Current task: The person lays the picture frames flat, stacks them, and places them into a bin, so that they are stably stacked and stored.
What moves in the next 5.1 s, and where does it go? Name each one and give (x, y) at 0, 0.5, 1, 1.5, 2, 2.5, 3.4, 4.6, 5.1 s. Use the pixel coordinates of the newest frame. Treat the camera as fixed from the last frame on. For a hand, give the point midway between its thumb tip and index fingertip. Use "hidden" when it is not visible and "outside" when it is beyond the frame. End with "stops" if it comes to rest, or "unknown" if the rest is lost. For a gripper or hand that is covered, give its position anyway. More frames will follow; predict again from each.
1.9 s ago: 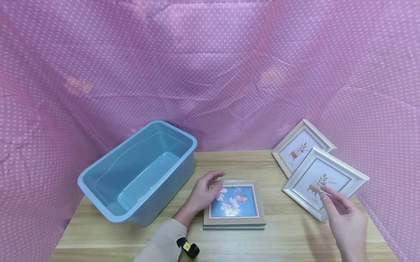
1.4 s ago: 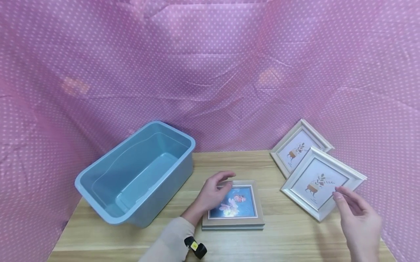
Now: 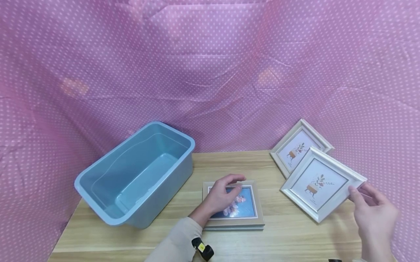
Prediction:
white picture frame with plant print: (322, 184) (324, 186) (320, 184) (311, 184) (297, 181) (280, 177) (257, 179) (248, 180) (245, 182)
left hand: (239, 182) (239, 181) (238, 181) (238, 181) (240, 183) (238, 182) (227, 187) (220, 185) (221, 187)
right hand: (354, 185) (359, 189) (355, 185) (344, 182) (329, 174) (310, 167) (284, 164) (273, 165) (269, 165)

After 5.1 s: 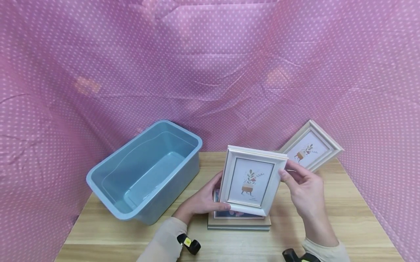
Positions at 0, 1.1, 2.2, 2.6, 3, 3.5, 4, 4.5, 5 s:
white picture frame with plant print: (251, 181) (253, 179) (248, 179) (245, 180) (244, 182) (242, 184) (240, 186) (238, 187) (238, 190)
left hand: (227, 186) (221, 196) (208, 189) (203, 185) (201, 185) (199, 181) (197, 176) (199, 174) (201, 172)
right hand: (277, 166) (279, 165) (280, 167) (278, 171) (278, 176) (276, 185) (273, 195) (270, 202) (268, 208)

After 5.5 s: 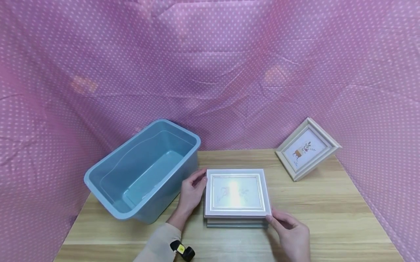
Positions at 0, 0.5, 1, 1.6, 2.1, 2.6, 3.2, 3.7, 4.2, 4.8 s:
left hand: (202, 173) (202, 177) (202, 178) (200, 175) (199, 173) (203, 173) (207, 173) (212, 175) stops
right hand: (264, 212) (263, 215) (263, 215) (281, 195) (294, 181) (308, 170) (325, 161) (321, 156) (317, 158) (328, 159)

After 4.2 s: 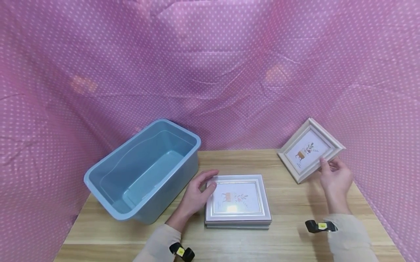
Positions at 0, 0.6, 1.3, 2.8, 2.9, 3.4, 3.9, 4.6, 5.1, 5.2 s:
beige picture frame with plant print: (309, 151) (315, 151) (310, 149) (277, 153) (274, 154) (267, 158) (261, 161) stops
left hand: (213, 177) (214, 178) (214, 176) (227, 165) (228, 164) (233, 164) (234, 164) (234, 167) (230, 172) (229, 173)
right hand: (319, 159) (330, 160) (330, 154) (298, 152) (296, 152) (289, 156) (283, 158) stops

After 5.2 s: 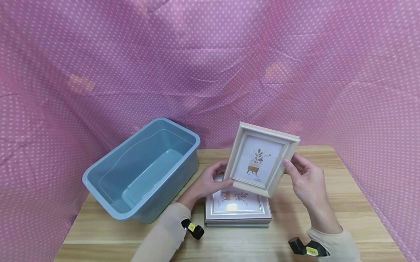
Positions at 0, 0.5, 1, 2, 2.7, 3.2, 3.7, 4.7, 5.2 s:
beige picture frame with plant print: (259, 159) (260, 160) (260, 160) (252, 164) (245, 169) (242, 173) (238, 179) (237, 187) (236, 191)
left hand: (229, 171) (226, 177) (225, 178) (210, 175) (203, 170) (200, 168) (197, 166) (201, 168) (201, 170)
right hand: (281, 155) (281, 155) (281, 155) (286, 153) (281, 167) (277, 177) (273, 193) (268, 207) (266, 210)

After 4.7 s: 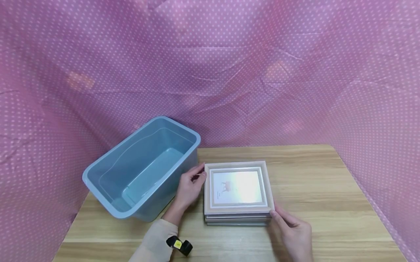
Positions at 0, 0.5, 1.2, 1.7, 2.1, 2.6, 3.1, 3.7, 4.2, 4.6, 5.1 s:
white picture frame with plant print: (238, 217) (238, 217) (238, 217) (238, 217) (238, 217) (240, 226) (241, 225) (238, 224) (234, 225) (232, 222) (234, 221)
left hand: (201, 167) (201, 170) (201, 173) (200, 172) (191, 177) (198, 183) (200, 183) (199, 182) (197, 179) (194, 177) (195, 175)
right hand: (268, 207) (266, 210) (265, 213) (267, 209) (273, 186) (265, 177) (262, 180) (262, 182) (262, 179) (263, 176) (264, 173)

